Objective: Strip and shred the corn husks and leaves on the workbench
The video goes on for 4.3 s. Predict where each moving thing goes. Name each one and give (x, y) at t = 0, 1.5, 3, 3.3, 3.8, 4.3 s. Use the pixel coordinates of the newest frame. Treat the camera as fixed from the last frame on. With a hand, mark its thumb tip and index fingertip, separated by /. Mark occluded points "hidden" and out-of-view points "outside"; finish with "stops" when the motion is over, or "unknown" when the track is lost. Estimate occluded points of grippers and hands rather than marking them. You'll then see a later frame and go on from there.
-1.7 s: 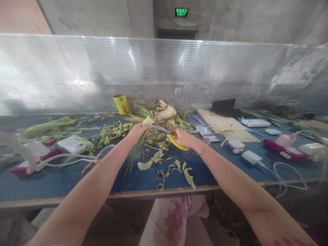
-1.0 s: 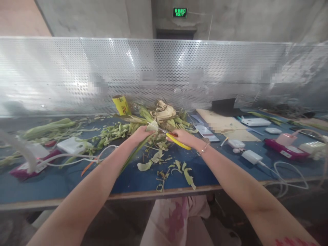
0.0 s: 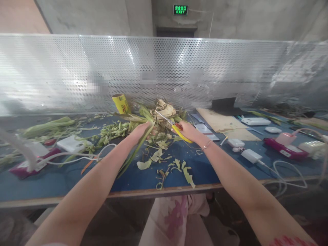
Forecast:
yellow and red handled scissors: (175, 128) (184, 136) stops
long green corn husk: (146, 133) (154, 137) (156, 141) (156, 142) (156, 141) (153, 138)
left hand: (151, 121)/(154, 128) (157, 135)/(156, 135) (156, 136)/(159, 137) (156, 135)/(159, 137) (157, 135)/(158, 136) (154, 132)/(155, 133)
right hand: (171, 131)/(179, 131) (183, 141)/(187, 135) (182, 142)/(186, 138) (182, 142)/(187, 138) (183, 141)/(190, 138) (182, 139)/(188, 137)

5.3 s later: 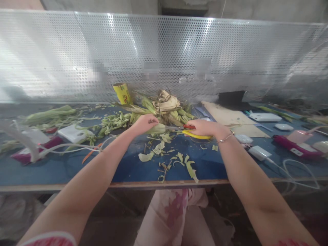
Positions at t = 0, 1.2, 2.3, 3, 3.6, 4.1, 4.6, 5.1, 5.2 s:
yellow and red handled scissors: (186, 130) (187, 128) (188, 129) (188, 130) (188, 125) (197, 130) stops
long green corn husk: (156, 129) (155, 127) (156, 127) (156, 127) (148, 115) (161, 131) (164, 136) stops
left hand: (157, 123)/(158, 124) (154, 120)/(157, 121) (156, 119)/(159, 120) (156, 119)/(159, 120) (145, 108)/(145, 108) (164, 121)/(159, 120) (167, 125)/(166, 122) stops
right hand: (185, 133)/(191, 132) (187, 133)/(191, 130) (187, 132)/(192, 132) (187, 132)/(192, 133) (188, 128)/(193, 125) (168, 122)/(170, 122) (168, 126)/(168, 126) stops

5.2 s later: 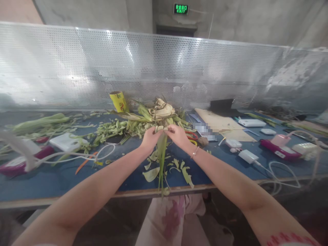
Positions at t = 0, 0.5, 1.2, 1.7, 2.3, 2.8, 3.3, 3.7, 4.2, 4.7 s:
left hand: (164, 130)/(163, 131) (160, 129)/(158, 133) (159, 127)/(158, 131) (155, 125)/(154, 130) (160, 128)/(158, 130) stops
right hand: (166, 131)/(166, 133) (164, 131)/(165, 132) (165, 133)/(163, 133) (165, 135)/(164, 136) (164, 131)/(165, 128) (166, 130)/(166, 130) (168, 131)/(166, 131) (167, 137)/(165, 139) (163, 134)/(166, 125) (165, 132)/(165, 131)

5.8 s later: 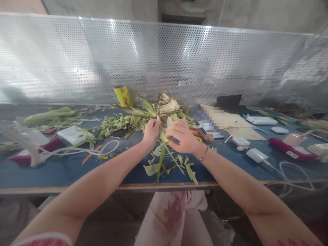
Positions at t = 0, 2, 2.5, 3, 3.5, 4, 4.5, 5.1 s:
long green corn husk: (162, 142) (159, 133) (161, 131) (163, 131) (164, 126) (165, 124) (164, 122) (167, 123)
left hand: (160, 119)/(160, 125) (160, 120)/(168, 122) (164, 123)/(169, 122) (169, 125)/(166, 127) (167, 122)/(166, 126) (169, 126)/(168, 130) (165, 123)/(164, 128) (170, 127)/(170, 128)

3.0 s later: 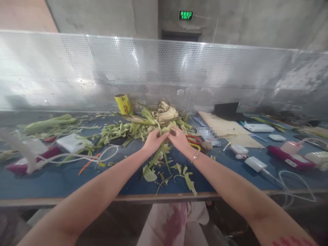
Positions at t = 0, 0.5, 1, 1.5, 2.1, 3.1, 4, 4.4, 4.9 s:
long green corn husk: (162, 139) (164, 134) (165, 132) (164, 131) (167, 131) (170, 130) (147, 113) (153, 116) (155, 118)
left hand: (168, 133)/(166, 135) (167, 131)/(165, 134) (168, 135)/(167, 138) (165, 132)/(163, 136) (169, 135)/(169, 136) (172, 133)/(169, 138) (147, 116)/(150, 121) (154, 123)/(153, 127) (155, 123)/(157, 127)
right hand: (168, 134)/(167, 133) (168, 132)/(171, 136) (170, 130)/(173, 137) (166, 136)/(166, 138) (170, 132)/(171, 133) (167, 131)/(170, 131) (166, 150)/(165, 148) (162, 146)/(160, 146) (157, 146)/(157, 143)

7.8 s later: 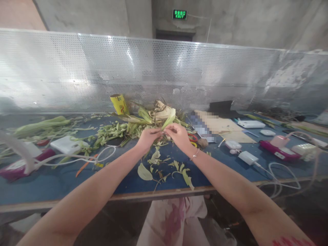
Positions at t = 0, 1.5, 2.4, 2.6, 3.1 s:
left hand: (165, 133)/(165, 132) (162, 132)/(166, 133) (162, 128)/(164, 135) (160, 128)/(160, 132) (161, 131)/(161, 135)
right hand: (166, 130)/(166, 131) (169, 126)/(171, 126) (165, 130)/(166, 132) (164, 131)/(164, 132) (164, 132)/(162, 131)

